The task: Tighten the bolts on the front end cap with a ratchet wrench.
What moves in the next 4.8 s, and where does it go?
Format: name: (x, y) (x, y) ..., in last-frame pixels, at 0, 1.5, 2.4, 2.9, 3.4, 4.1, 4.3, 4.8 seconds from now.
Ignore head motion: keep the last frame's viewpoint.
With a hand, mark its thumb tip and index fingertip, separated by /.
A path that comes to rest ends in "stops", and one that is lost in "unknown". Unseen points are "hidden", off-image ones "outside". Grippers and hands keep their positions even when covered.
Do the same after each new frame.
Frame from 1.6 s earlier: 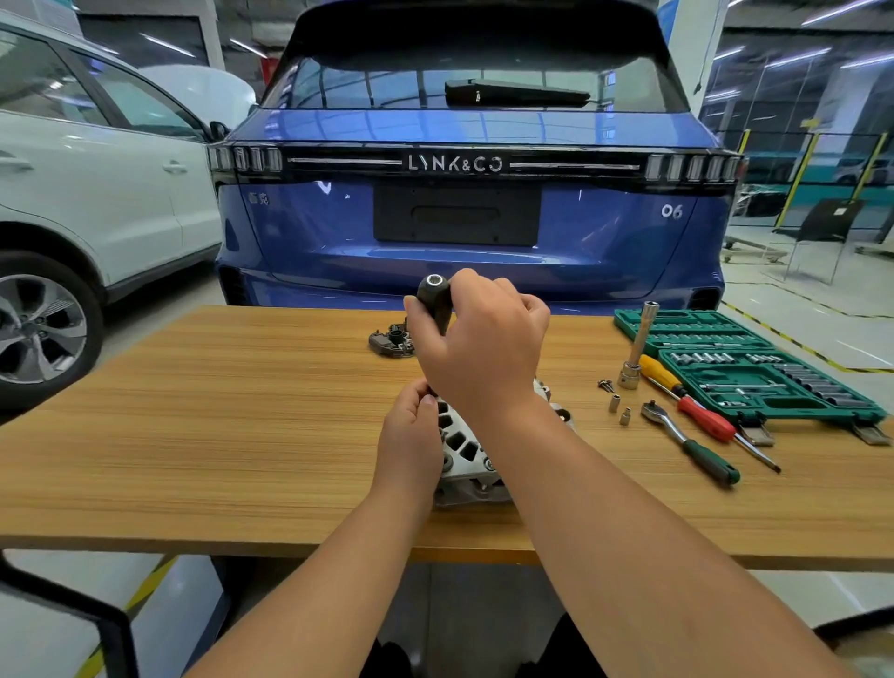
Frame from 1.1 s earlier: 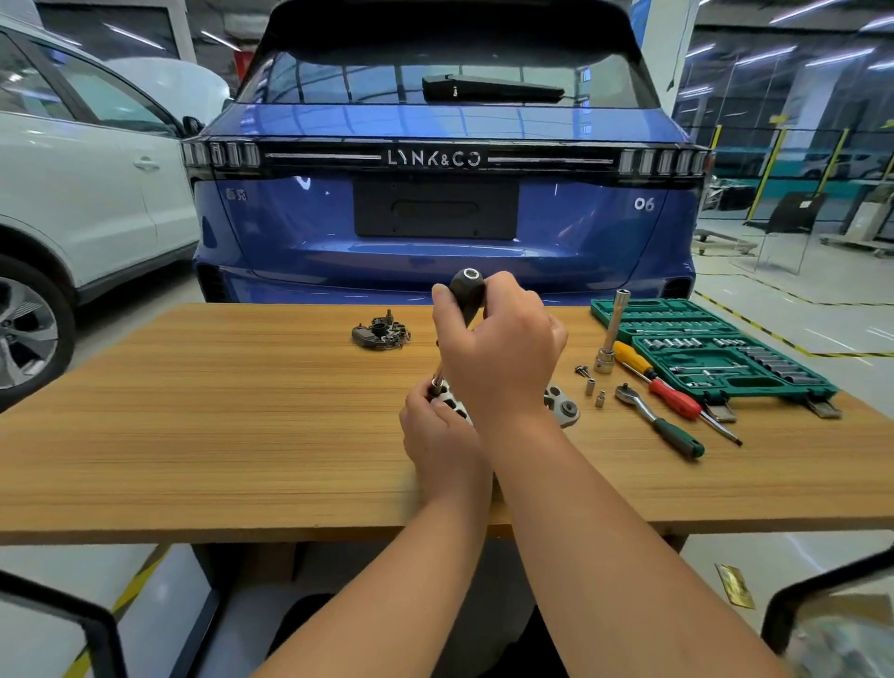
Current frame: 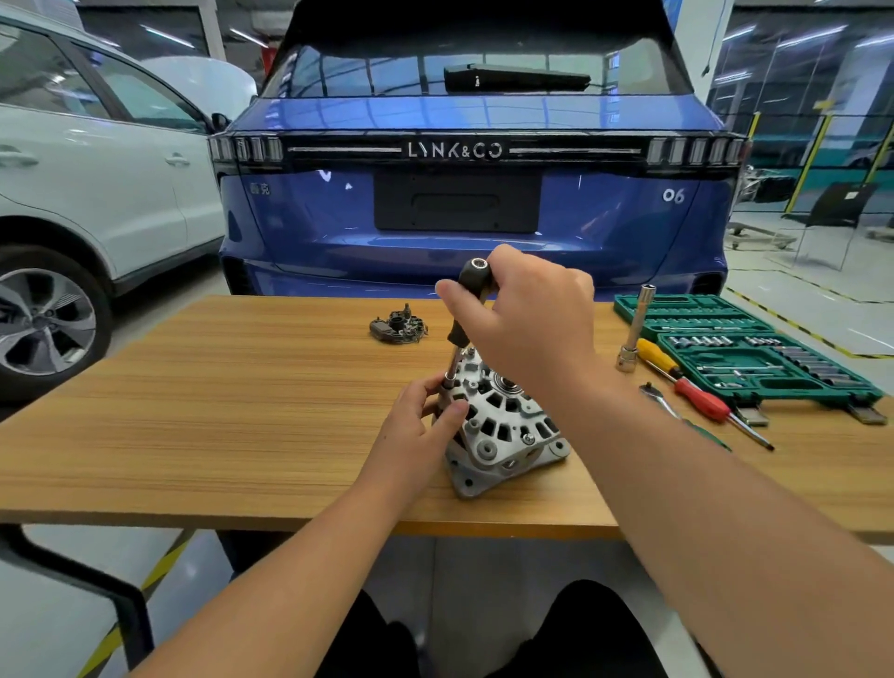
black-handled socket driver: (464, 319) (463, 309) (469, 312) (470, 314) (471, 313) (473, 320) (461, 304) (561, 339)
silver alternator: (503, 424) (522, 409) stops
right hand: (444, 276)/(496, 303) (449, 310)/(452, 300) (459, 302)/(448, 266) (453, 298)/(464, 286) (451, 295)/(468, 286) (452, 304)/(469, 309) (439, 286)/(464, 294) (542, 315)/(556, 306)

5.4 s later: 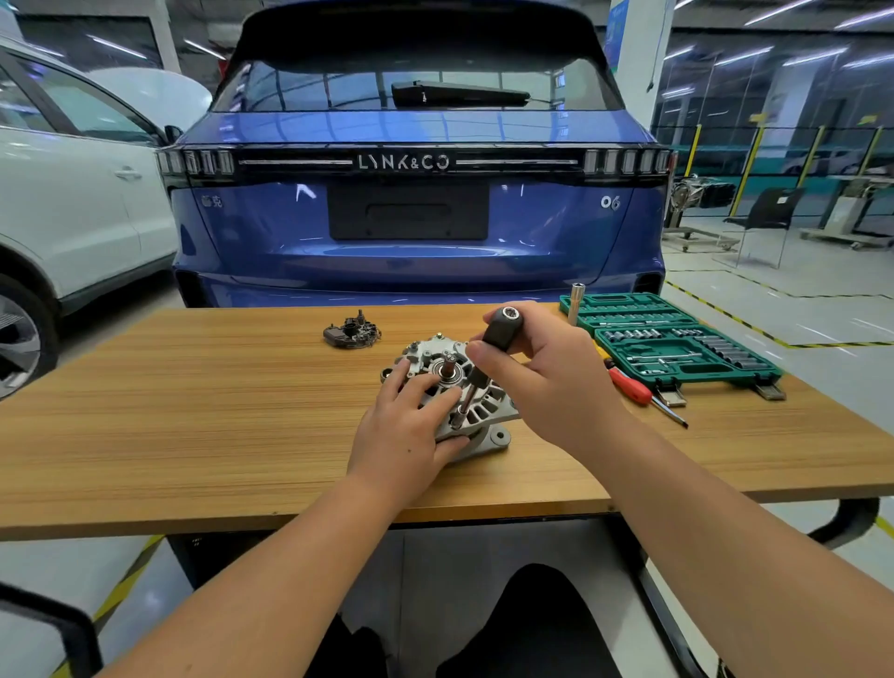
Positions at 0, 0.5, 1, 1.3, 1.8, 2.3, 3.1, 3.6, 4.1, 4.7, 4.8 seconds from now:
black-handled socket driver: (487, 356) (461, 347) (461, 344) (459, 351) (454, 359) (459, 360) (454, 351) (459, 354) (453, 356) (465, 341) (464, 343)
left hand: (465, 441)/(454, 391) (464, 412)/(453, 385) (463, 396)/(459, 412) (460, 392)/(460, 412) (457, 394)/(457, 412) (457, 393)/(456, 416) (456, 393)/(454, 416) (458, 393)/(456, 418) (457, 394)/(453, 420) (463, 384)/(464, 396) (463, 384)/(463, 399)
right hand: (469, 344)/(478, 336) (440, 335)/(454, 328) (468, 315)/(436, 279) (430, 300)/(490, 312) (435, 328)/(465, 321) (431, 307)/(485, 330) (468, 300)/(465, 304) (426, 299)/(496, 315) (441, 321)/(457, 309) (429, 290)/(498, 307) (427, 294)/(494, 310)

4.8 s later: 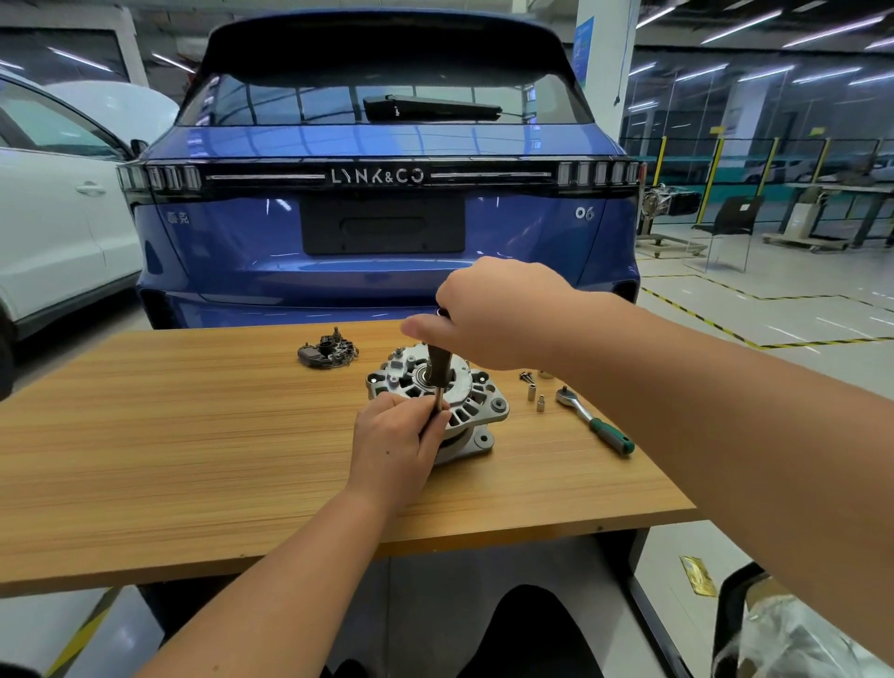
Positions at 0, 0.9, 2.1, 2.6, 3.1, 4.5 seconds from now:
black-handled socket driver: (440, 366) (437, 368) (438, 376) (438, 354) (492, 314) (479, 278)
silver alternator: (440, 404) (440, 404) (440, 404) (440, 404) (440, 404) (446, 344)
left hand: (441, 406)/(443, 421) (441, 409)/(446, 417) (440, 412)/(445, 421) (436, 400)/(444, 404) (488, 354)/(483, 365) (481, 328)/(471, 339)
right hand: (399, 316)/(470, 331) (428, 353)/(431, 327) (396, 325)/(473, 335) (436, 310)/(435, 309) (490, 291)/(483, 258) (479, 247)/(460, 253)

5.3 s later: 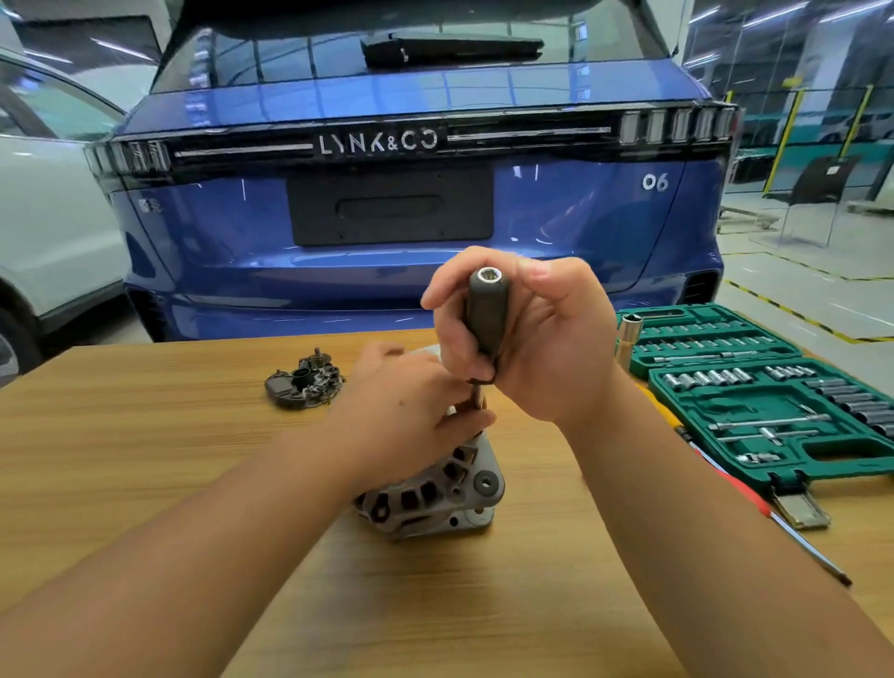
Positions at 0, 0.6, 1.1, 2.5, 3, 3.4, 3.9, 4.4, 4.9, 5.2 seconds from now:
left hand: (493, 409)/(462, 419) (496, 377)/(493, 394) (495, 384)/(499, 395) (494, 380)/(499, 393) stops
right hand: (488, 283)/(423, 308) (484, 259)/(467, 266) (479, 282)/(469, 267) (488, 288)/(494, 269) (499, 277)/(453, 283) (499, 268)/(459, 256) (482, 291)/(493, 255) (508, 274)/(465, 274) (510, 264)/(455, 270) (475, 285)/(489, 269)

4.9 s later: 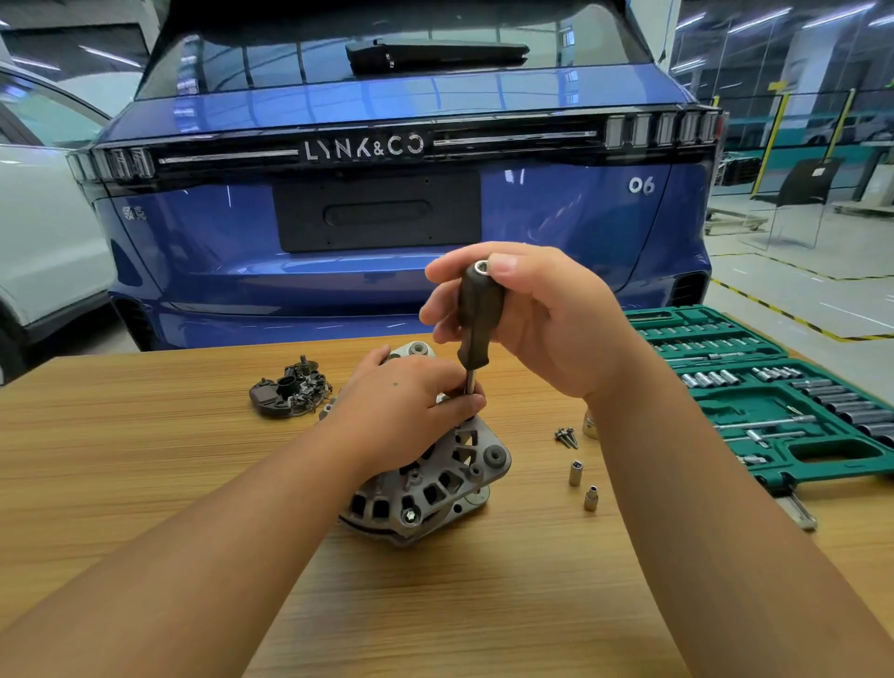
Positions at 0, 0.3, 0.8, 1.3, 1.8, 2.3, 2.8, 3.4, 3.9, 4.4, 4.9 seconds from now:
black-handled socket driver: (475, 330) (476, 331) (476, 330) (484, 333) (468, 328) (492, 337) (494, 334) (494, 336) (491, 334) (495, 340) (469, 360)
green-handled ratchet wrench: hidden hidden hidden (687, 547) (646, 453) (609, 203) (596, 259) (597, 271) (591, 271) (638, 312) (489, 402)
left hand: (482, 384)/(475, 400) (480, 382)/(480, 396) (480, 382)/(477, 395) (481, 382)/(479, 405) (471, 381)/(473, 399) (484, 385)/(481, 402) (485, 385)/(480, 406) (482, 386)/(481, 404) (482, 383)/(484, 402) (478, 384)/(481, 407) (475, 385)/(462, 417)
right hand: (487, 269)/(432, 276) (451, 292)/(467, 275) (486, 278)/(435, 282) (605, 414)/(625, 432) (636, 458)/(632, 460) (534, 216)/(531, 230) (531, 268)/(488, 239) (538, 272)/(486, 252) (541, 279)/(482, 252) (450, 406)/(505, 333) (454, 299)/(425, 283)

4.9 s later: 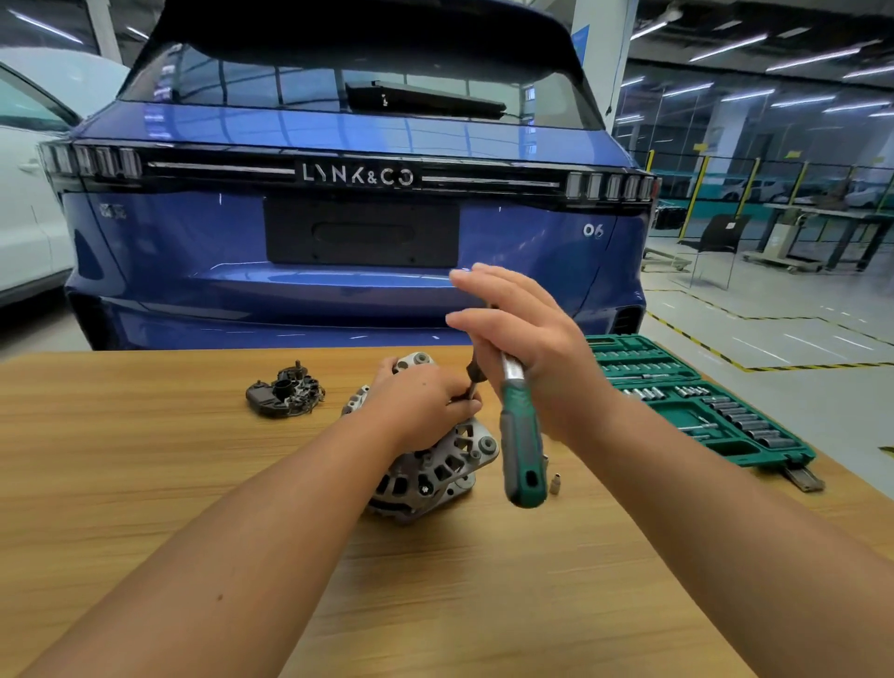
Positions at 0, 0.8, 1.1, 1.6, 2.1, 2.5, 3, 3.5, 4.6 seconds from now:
black-handled socket driver: (476, 368) (486, 334) (471, 339) (474, 347) (476, 355) (505, 348) (490, 335) (480, 341) (496, 344)
green-handled ratchet wrench: (515, 391) (493, 240) (579, 305) (499, 341) (474, 342) (494, 246) (603, 291) (548, 350) (549, 258)
left hand: (472, 389)/(462, 414) (478, 380)/(466, 405) (475, 381)/(470, 405) (448, 396)/(445, 403) (463, 391)/(461, 397) (476, 387)/(479, 395) (473, 389)/(473, 398) (467, 391)/(466, 405) (474, 389)/(473, 409)
right hand: (479, 321)/(457, 308) (472, 245)/(463, 251) (493, 265)/(475, 269) (497, 317)/(440, 282) (480, 318)/(443, 280) (504, 271)/(492, 272) (521, 268)/(517, 259) (498, 342)/(457, 312) (521, 283)/(502, 270)

